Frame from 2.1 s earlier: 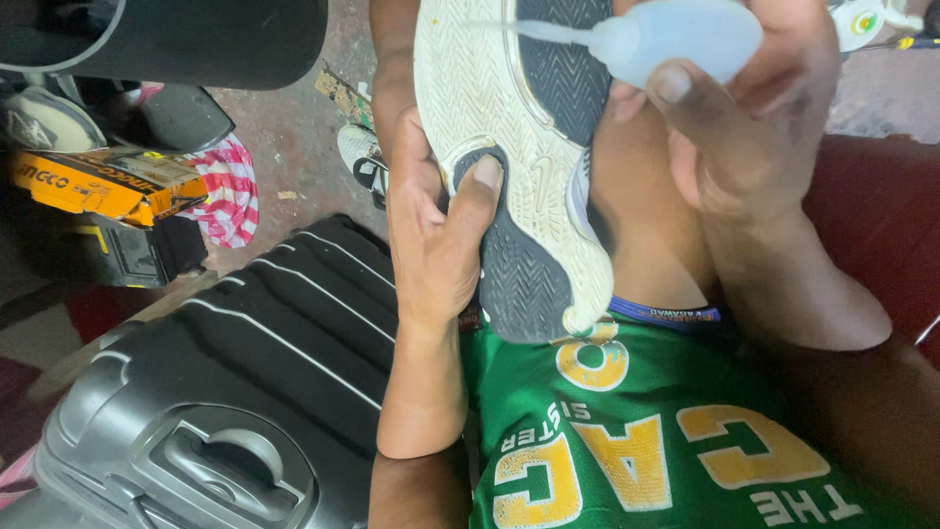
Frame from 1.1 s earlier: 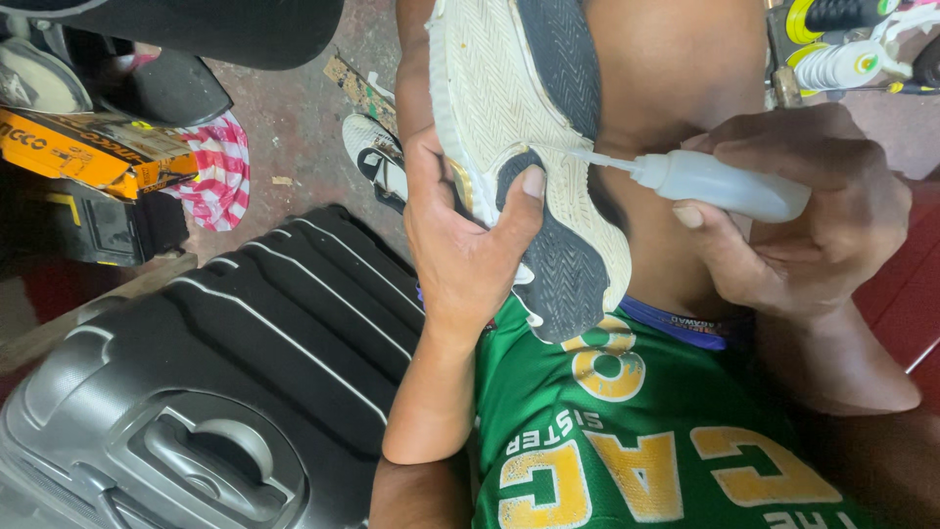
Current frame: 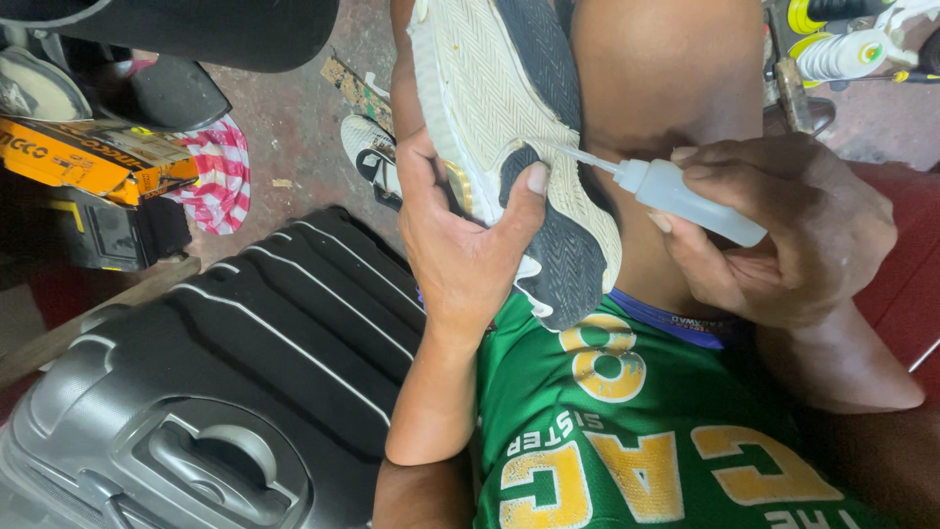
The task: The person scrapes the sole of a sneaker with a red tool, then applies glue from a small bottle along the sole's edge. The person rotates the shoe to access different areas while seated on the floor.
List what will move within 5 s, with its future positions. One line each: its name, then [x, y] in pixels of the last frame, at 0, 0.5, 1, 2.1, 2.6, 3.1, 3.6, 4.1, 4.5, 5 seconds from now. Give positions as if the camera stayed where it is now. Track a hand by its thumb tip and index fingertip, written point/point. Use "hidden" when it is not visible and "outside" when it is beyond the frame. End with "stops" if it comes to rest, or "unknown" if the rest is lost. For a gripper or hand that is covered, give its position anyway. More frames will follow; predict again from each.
white and navy high-top sneaker: [517, 147] [514, 145] [510, 145] [546, 147] [541, 148] [514, 146] [415, 78] outside [496, 63] [498, 94]
small translucent glue bottle with long nozzle: [690, 201] [686, 201] [679, 203] [680, 126] [671, 127] [675, 115] [731, 143] [791, 97] [823, 51] [790, 61]
left hand: [539, 171]/[461, 135] [538, 167]/[460, 134] [535, 166]/[456, 134] [515, 197]/[501, 120] [508, 159]/[494, 93] [435, 162]/[440, 91] [267, 133]/[321, 25] [344, 69]/outside [341, 141]/[334, 73] [317, 211]/[328, 144]
right hand: [659, 203]/[699, 172] [653, 205]/[695, 174] [650, 205]/[688, 178] [610, 167]/[692, 74] [604, 161]/[671, 92] [629, 146]/[670, 80] [668, 185]/[736, 91] [699, 127]/[812, 33] [721, 95]/outside [690, 86]/outside

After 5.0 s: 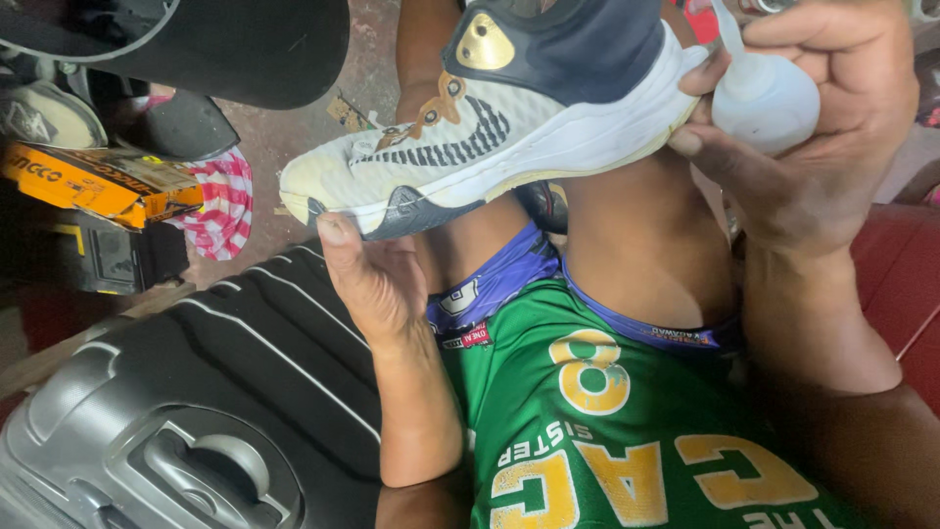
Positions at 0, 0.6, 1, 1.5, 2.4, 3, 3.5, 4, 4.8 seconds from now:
white and navy high-top sneaker: [499, 125] [471, 143] [466, 154] [493, 152] [497, 139] [474, 110] [451, 109] [451, 107] [551, 97]
small translucent glue bottle with long nozzle: [764, 100] [843, 128] [852, 178] [833, 207] [848, 216] [888, 207] [895, 197] outside [782, 104]
left hand: [327, 229]/[338, 169] [331, 281]/[283, 195] [406, 312]/[248, 179] [448, 312]/[301, 170] [430, 280]/[293, 156] [352, 254]/[233, 118] [294, 247]/[223, 124] [263, 218]/[263, 127] [579, 213]/[469, 106]
right hand: [675, 120]/[772, 25] [831, 156]/[885, 91] [816, 200]/[903, 138] [789, 213]/[904, 159] [795, 228]/[909, 167] [813, 213]/outside [831, 213]/outside [883, 160]/outside [677, 138]/[773, 57]

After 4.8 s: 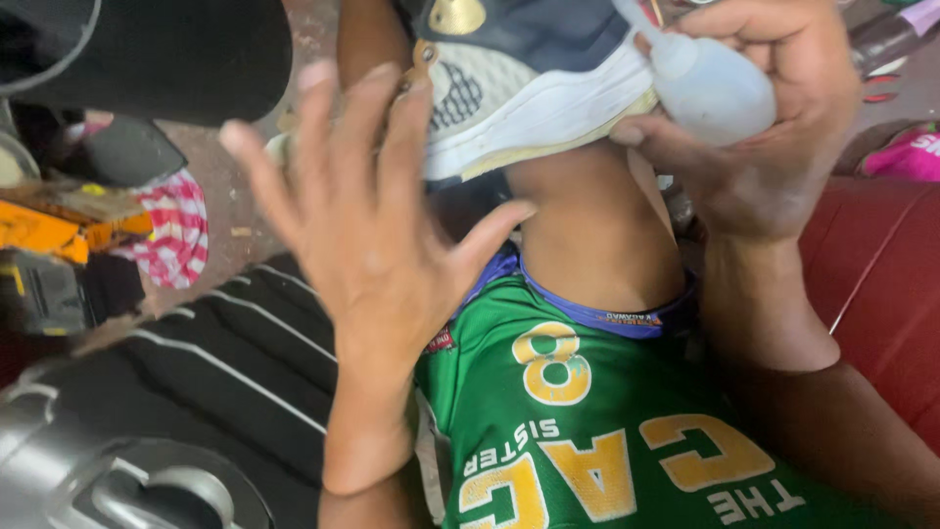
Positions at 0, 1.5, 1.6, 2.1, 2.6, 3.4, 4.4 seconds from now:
white and navy high-top sneaker: [492, 88] [542, 93] [539, 92] [499, 75] [503, 86] [548, 64] [512, 64]
small translucent glue bottle with long nozzle: [711, 88] [720, 99] [716, 107] [719, 91] [725, 108] [724, 88] [683, 113]
left hand: [525, 202]/[403, 98] [613, 127]/[514, 75] [601, 142]/[502, 67] [568, 169]/[543, 126] [573, 165]/[548, 133] [585, 161]/[535, 69] [544, 169]/[531, 131]
right hand: [616, 125]/[700, 42] [629, 135]/[723, 42] [628, 138]/[727, 42] [625, 112]/[727, 36] [626, 126]/[744, 25] [641, 116]/[716, 26] [597, 138]/[673, 71]

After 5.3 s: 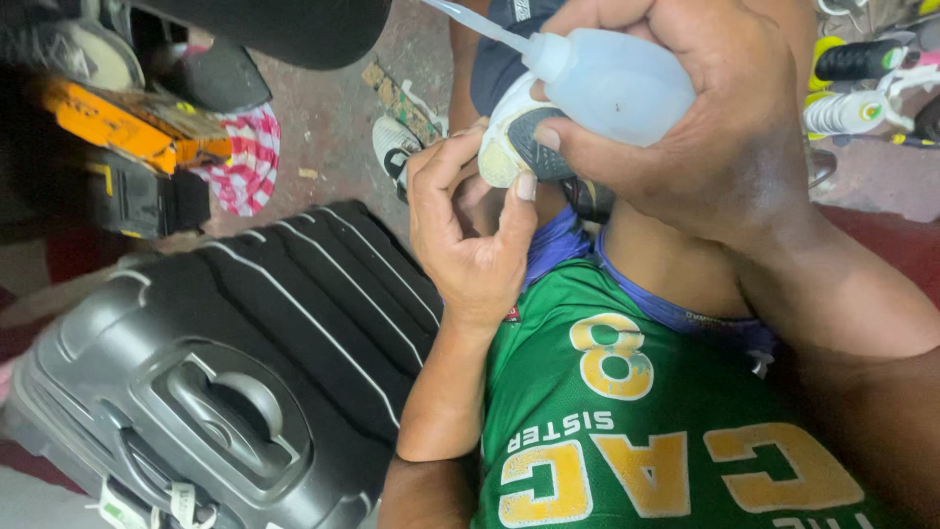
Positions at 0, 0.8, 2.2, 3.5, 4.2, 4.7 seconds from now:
white and navy high-top sneaker: [521, 118] [499, 101] [500, 94] [504, 104] [502, 103] [487, 114]
small translucent glue bottle with long nozzle: [613, 84] [610, 61] [721, 181] [723, 189] [635, 87] [597, 100]
left hand: [528, 179]/[475, 138] [562, 181]/[423, 13] [571, 162]/[400, 58] [557, 168]/[423, 50] [579, 198]/[401, 44] [496, 186]/[432, 70]
right hand: [560, 118]/[578, 61] [565, 124]/[596, 32] [695, 198]/[740, 144] [697, 200]/[745, 145] [603, 127]/[675, 43] [557, 129]/[609, 72]

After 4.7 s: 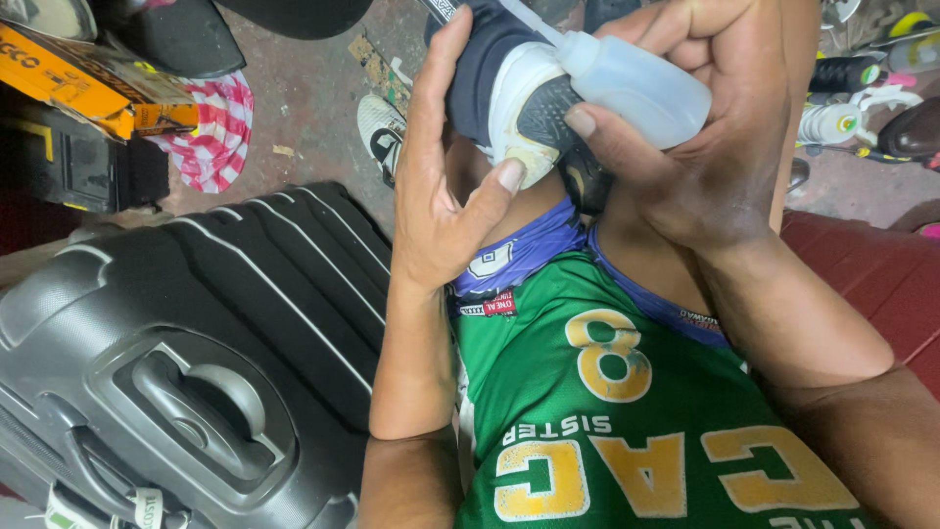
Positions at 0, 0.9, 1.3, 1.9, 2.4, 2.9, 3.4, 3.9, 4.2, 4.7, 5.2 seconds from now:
white and navy high-top sneaker: [514, 96] [489, 100] [423, 151] [409, 170] [404, 164] [440, 131] [453, 119] [452, 119] [449, 118] [453, 118] [443, 141]
small translucent glue bottle with long nozzle: [634, 88] [575, 74] [472, 132] [448, 169] [459, 144] [598, 178] [570, 189] [563, 197] [559, 200] [568, 197] [515, 99]
left hand: [518, 174]/[454, 43] [493, 167]/[419, 48] [442, 219]/[350, 112] [427, 235]/[352, 118] [448, 223]/[339, 118] [415, 206]/[320, 112] [422, 207]/[325, 109] [426, 209]/[324, 110] [425, 208]/[325, 111] [430, 205]/[328, 109] [412, 187]/[362, 106]
right hand: [587, 117]/[652, 59] [530, 101]/[566, 55] [444, 160]/[460, 116] [433, 185]/[451, 140] [446, 175]/[455, 132] [567, 205]/[580, 140] [548, 217]/[557, 160] [541, 222]/[551, 166] [538, 218]/[548, 160] [552, 221]/[560, 164] [500, 111]/[501, 69]

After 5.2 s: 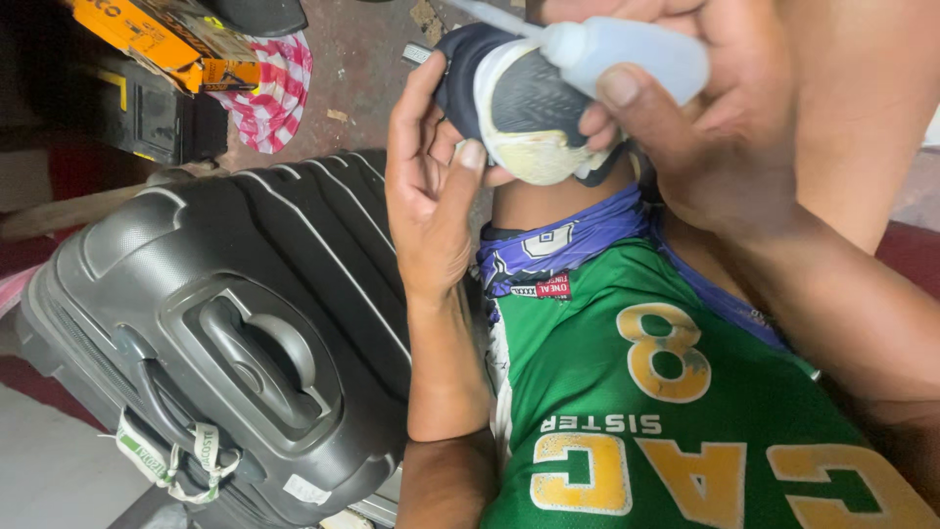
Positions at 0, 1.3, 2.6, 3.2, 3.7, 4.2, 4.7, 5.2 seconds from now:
white and navy high-top sneaker: [529, 103] [569, 89] [587, 89] [587, 99] [587, 99] [584, 99] [609, 116] [600, 124]
small translucent glue bottle with long nozzle: [627, 57] outside [866, 120] [855, 134] [851, 133] [917, 111] [748, 69] [711, 67]
left hand: [484, 153]/[439, 62] [595, 109]/outside [605, 107]/outside [605, 117]/outside [603, 116]/outside [601, 118]/outside [626, 136]/[569, 7] [614, 130]/[567, 31]
right hand: [611, 68]/[613, 23] outside [821, 133]/[905, 75] [806, 144]/[897, 87] [802, 138]/[889, 82] [878, 116]/outside [670, 106]/[741, 25] [654, 93]/[689, 44]

